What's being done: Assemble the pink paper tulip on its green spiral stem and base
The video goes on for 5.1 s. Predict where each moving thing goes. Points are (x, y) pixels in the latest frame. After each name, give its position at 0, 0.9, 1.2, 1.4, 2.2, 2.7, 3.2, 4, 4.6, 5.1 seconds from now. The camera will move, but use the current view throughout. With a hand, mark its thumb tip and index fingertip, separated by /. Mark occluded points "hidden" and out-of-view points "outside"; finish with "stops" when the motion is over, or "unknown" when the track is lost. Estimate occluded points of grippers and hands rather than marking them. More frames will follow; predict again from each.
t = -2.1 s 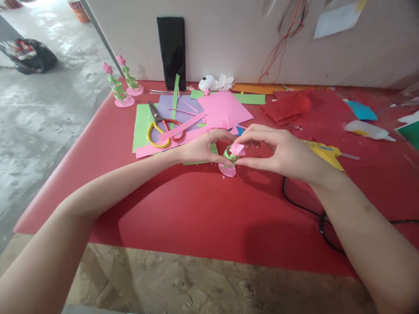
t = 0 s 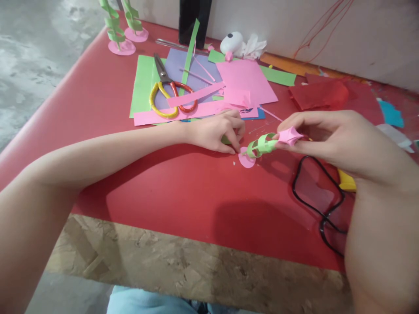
pink paper tulip with green spiral stem and pink base: (265, 145) (252, 145) (250, 145) (250, 145) (261, 145) (258, 146) (251, 148) (255, 145) (263, 147) (269, 126)
left hand: (235, 153)/(237, 156) (234, 151)/(234, 152) (235, 151)/(235, 151) (235, 152)/(236, 151) (236, 152)/(239, 154) (238, 151)/(239, 155) (236, 150)/(238, 157) (249, 145)/(245, 144) (261, 148)/(267, 134) (261, 130)/(257, 126)
right hand: (271, 143)/(282, 141) (269, 144)/(270, 138) (269, 140)/(269, 121) (260, 144)/(258, 126) (264, 161)/(252, 161) (266, 159)/(252, 158) (269, 160)/(250, 158) (271, 159)/(250, 155) (276, 154)/(259, 150) (280, 155)/(263, 150)

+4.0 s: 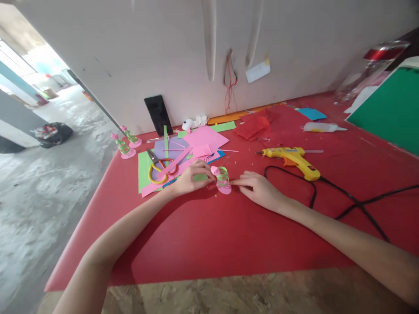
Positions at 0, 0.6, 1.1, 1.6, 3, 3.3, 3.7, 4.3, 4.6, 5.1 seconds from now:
pink paper tulip with green spiral stem and pink base: (222, 179) (222, 180) (214, 170) (143, 136) hidden (144, 137) (143, 139) (145, 137) (145, 136) (178, 130)
left hand: (214, 182)/(215, 181) (219, 182)/(221, 171) (210, 173)/(208, 172) (143, 132)/(140, 133) unknown
right hand: (240, 183)/(226, 186) (239, 179)/(229, 181) (240, 179)/(232, 179) (239, 179)/(234, 180) (238, 180)/(234, 181) (238, 180)/(235, 182) (238, 180)/(234, 182) (238, 181)/(234, 183) (238, 180)/(234, 183) (228, 161)/(226, 166)

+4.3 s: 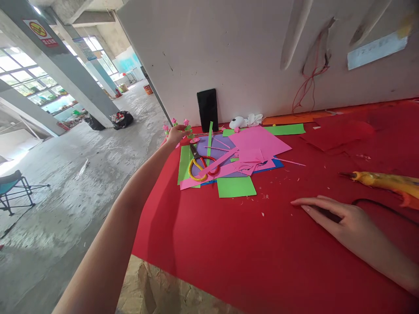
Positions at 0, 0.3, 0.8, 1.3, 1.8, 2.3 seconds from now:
pink paper tulip with green spiral stem and pink base: (189, 131) (190, 130) (236, 129) (326, 139) (403, 122) (406, 109)
left hand: (188, 126)/(186, 126) (188, 123)/(187, 124) (233, 127)/(229, 118) (313, 148)/(300, 108) (317, 198)/(312, 192) (312, 191)/(311, 210)
right hand: (303, 207)/(292, 206) (304, 207)/(293, 206) (307, 182)/(293, 185) (307, 179)/(296, 176) (335, 192)/(366, 220) (347, 188)/(319, 171)

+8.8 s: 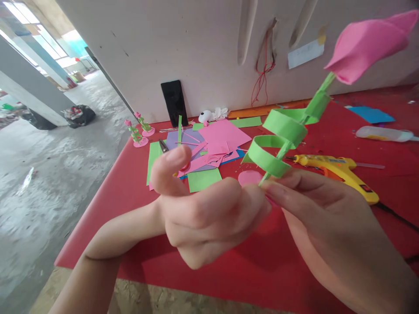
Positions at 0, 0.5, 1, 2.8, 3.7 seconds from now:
pink paper tulip with green spiral stem and pink base: hidden (293, 131) (288, 106) (139, 138) (139, 138)
right hand: (254, 182)/(268, 194) (252, 174)/(261, 186) (266, 168)/(271, 164) unknown

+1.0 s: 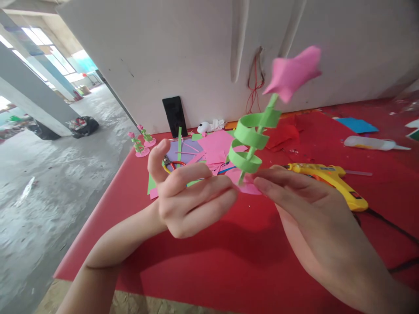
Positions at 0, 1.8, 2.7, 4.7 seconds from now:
pink paper tulip with green spiral stem and pink base: (259, 133) (141, 149) stops

